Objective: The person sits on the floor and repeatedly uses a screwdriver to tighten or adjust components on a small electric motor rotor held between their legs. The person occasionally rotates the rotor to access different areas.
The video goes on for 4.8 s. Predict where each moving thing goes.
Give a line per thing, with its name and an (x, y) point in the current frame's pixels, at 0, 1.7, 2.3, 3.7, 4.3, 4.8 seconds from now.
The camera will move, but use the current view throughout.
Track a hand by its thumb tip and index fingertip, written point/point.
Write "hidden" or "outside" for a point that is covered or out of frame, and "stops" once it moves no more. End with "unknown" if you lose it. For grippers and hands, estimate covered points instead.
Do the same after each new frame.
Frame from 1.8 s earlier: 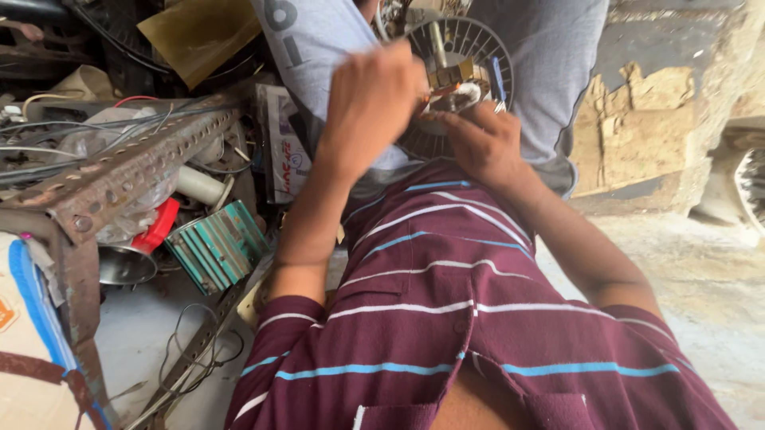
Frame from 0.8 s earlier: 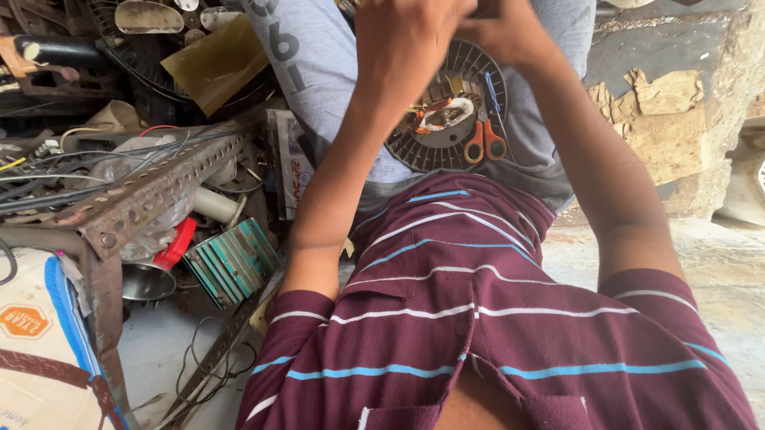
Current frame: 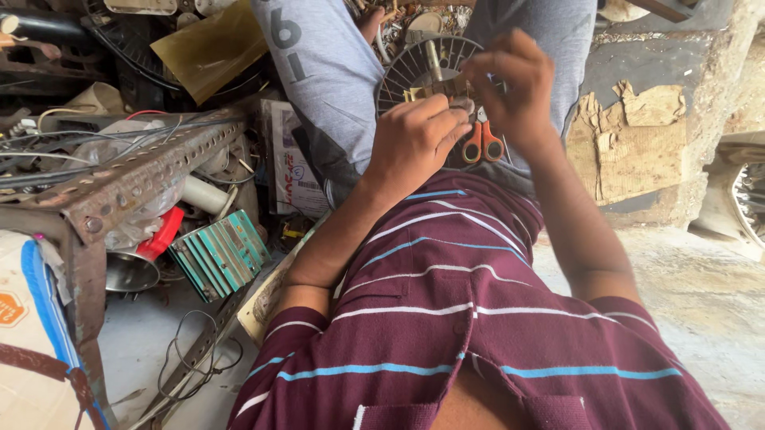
left hand: (468, 128)/(463, 117) (465, 25)/(453, 24) (437, 54)/(426, 51) (478, 39)/(463, 42) (427, 115)/(419, 119) unknown
right hand: (470, 73)/(467, 68) (442, 33)/(441, 27) (453, 135)/(450, 108) (448, 50)/(442, 42) (455, 136)/(452, 114) (464, 87)/(481, 72)

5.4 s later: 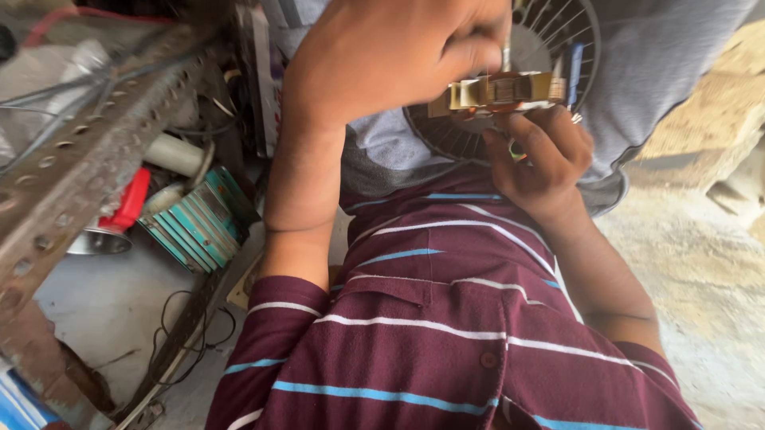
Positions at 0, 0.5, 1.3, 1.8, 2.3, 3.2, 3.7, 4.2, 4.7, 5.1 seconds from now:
small motor stator with shaft and copper windings: (500, 96) (487, 117) (499, 85) (503, 63) (495, 68) (495, 68) (504, 66) (498, 76) (498, 76) (514, 78)
thin copper wire strand: hidden hidden (483, 75) (482, 39) hidden hidden hidden hidden hidden (517, 22)
right hand: (494, 132)/(505, 118) (543, 56)/(555, 21) (505, 138)/(515, 124) (490, 116)/(498, 92) outside outside (496, 112)/(494, 97) outside (544, 24)/outside (563, 26)/outside

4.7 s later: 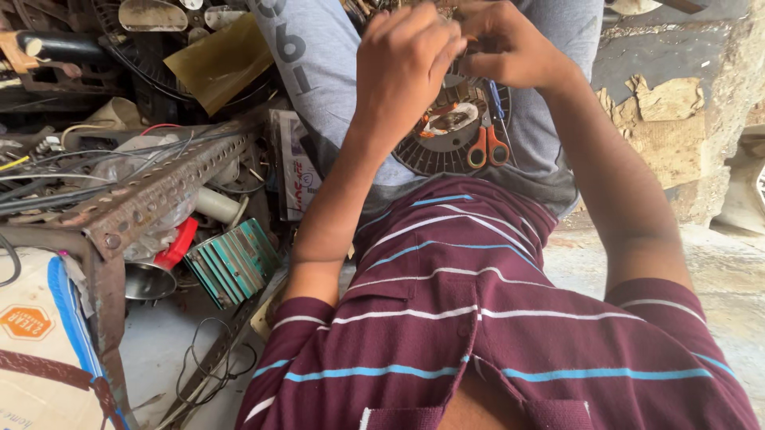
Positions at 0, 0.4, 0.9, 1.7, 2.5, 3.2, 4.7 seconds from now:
thin copper wire strand: hidden (447, 69) (449, 93) hidden (464, 87) hidden hidden
left hand: (463, 45)/(453, 36) (457, 106)/(448, 100) (444, 158)/(442, 155) (434, 171)/(432, 160) (440, 195)/(456, 162) (456, 185)/(457, 176) unknown
right hand: (467, 71)/(452, 60) (479, 69)/(448, 57) (481, 81)/(460, 76) (475, 117)/(478, 118) (474, 72)/(472, 72) (463, 90)/(462, 84) (452, 41)/(449, 29)

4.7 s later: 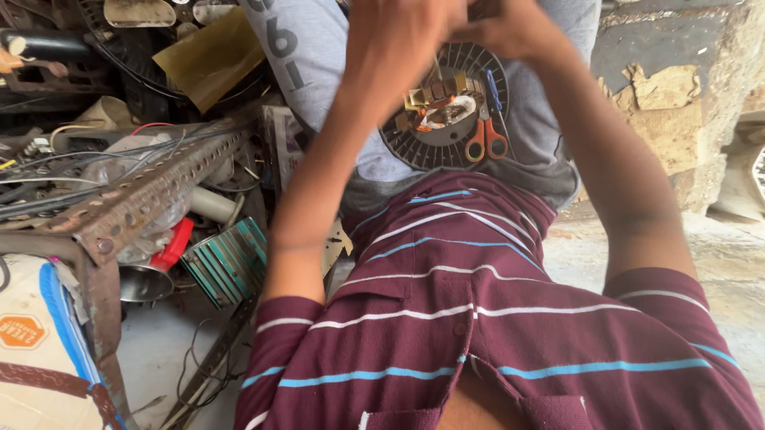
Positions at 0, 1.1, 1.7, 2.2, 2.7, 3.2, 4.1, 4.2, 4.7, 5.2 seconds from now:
small motor stator with shaft and copper windings: (440, 103) (458, 109) (442, 103) (439, 95) (438, 104) (460, 107) (460, 107) (460, 107) (433, 93) (449, 112)
thin copper wire strand: hidden hidden (449, 80) (436, 76) (426, 74) hidden hidden hidden hidden hidden
right hand: (445, 34)/(442, 22) (434, 75)/(418, 67) (444, 63)/(441, 57) (457, 126)/(446, 110) (445, 140)/(448, 116) (454, 58)/(448, 51) (452, 38)/(450, 23) (460, 60)/(452, 50) (451, 141)/(450, 132) (452, 187)/(457, 170)

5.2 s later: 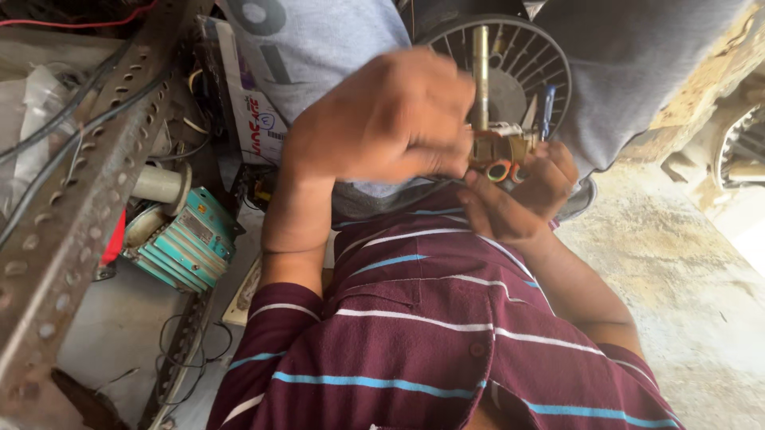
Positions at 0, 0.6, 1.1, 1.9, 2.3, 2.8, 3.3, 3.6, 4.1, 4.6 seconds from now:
small motor stator with shaft and copper windings: (493, 148) (487, 185) (474, 173) (490, 159) (471, 149) (476, 123) (476, 111) (483, 114) (489, 101) (486, 98)
left hand: (462, 166)/(438, 141) (465, 46)/(461, 39) (483, 56)/(474, 49) (525, 40)/(506, 28) (508, 14)/(492, 10) outside outside outside outside outside
right hand: (459, 187)/(472, 178) (484, 219)/(490, 218) (472, 199)/(475, 202) (550, 147)/(520, 118) (481, 154)/(489, 118) (462, 135)/(458, 131) (462, 98)/(452, 96) (463, 100)/(449, 96) (557, 68)/(581, 39) (544, 70)/(558, 29)

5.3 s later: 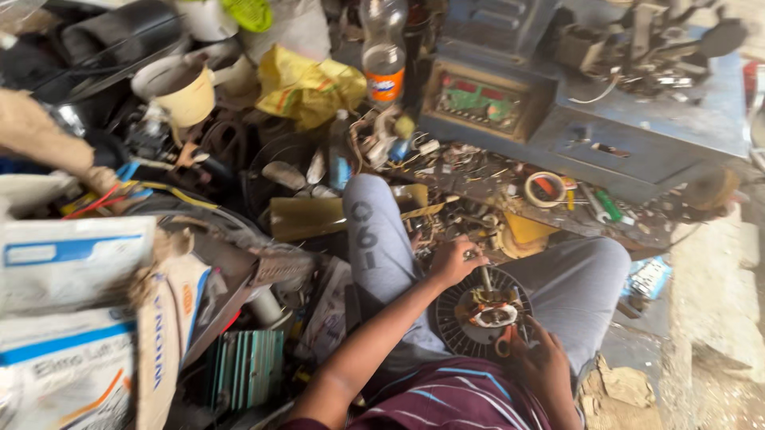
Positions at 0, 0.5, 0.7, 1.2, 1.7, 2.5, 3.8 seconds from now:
left hand: (494, 258)/(484, 252) (494, 260)/(483, 251) (494, 258)/(482, 251) (493, 257)/(481, 250) (491, 258)/(479, 252) (469, 253)/(461, 253) (472, 253)/(458, 250)
right hand: (515, 343)/(527, 319) (514, 339)/(520, 327) (512, 335)/(517, 323) (544, 326)/(538, 321) (540, 323)/(535, 321) (504, 328)/(502, 326) (505, 322)/(505, 321)

